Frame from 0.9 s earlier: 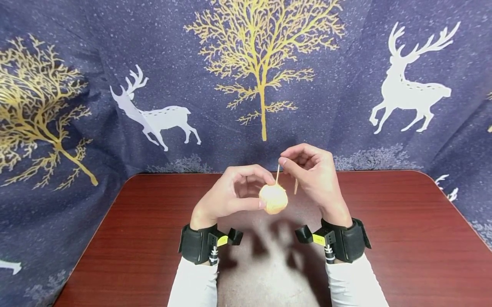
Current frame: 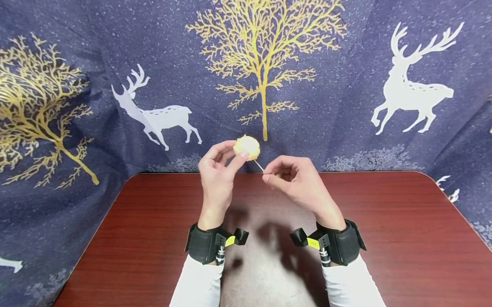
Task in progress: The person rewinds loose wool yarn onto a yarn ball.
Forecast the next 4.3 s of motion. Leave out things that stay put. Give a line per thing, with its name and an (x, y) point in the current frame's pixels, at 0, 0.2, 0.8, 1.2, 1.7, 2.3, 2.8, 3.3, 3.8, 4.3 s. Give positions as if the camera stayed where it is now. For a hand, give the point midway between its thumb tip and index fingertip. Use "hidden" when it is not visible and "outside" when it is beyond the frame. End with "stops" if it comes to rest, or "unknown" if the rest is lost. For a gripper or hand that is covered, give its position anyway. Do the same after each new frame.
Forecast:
pale yellow yarn ball: (247, 148) (248, 151) (267, 185) (271, 189) (260, 156) (260, 153) (261, 154) (268, 168) (266, 182) (261, 200)
left hand: (242, 149) (244, 151) (268, 183) (267, 188) (248, 157) (254, 154) (258, 156) (268, 170) (263, 187) (258, 204)
right hand: (264, 178) (267, 175) (281, 160) (278, 161) (267, 173) (269, 167) (273, 159) (270, 170) (268, 187) (265, 203)

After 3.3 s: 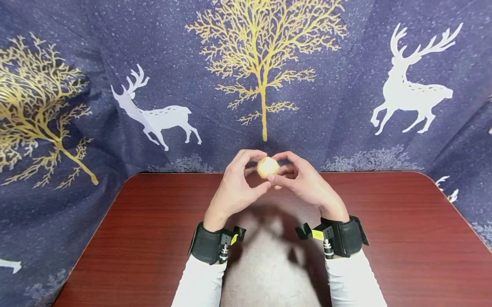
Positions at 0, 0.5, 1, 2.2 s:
pale yellow yarn ball: (268, 168) (266, 183) (261, 200) (263, 201)
left hand: (267, 170) (263, 187) (257, 204) (257, 206)
right hand: (270, 171) (267, 187) (265, 203) (271, 202)

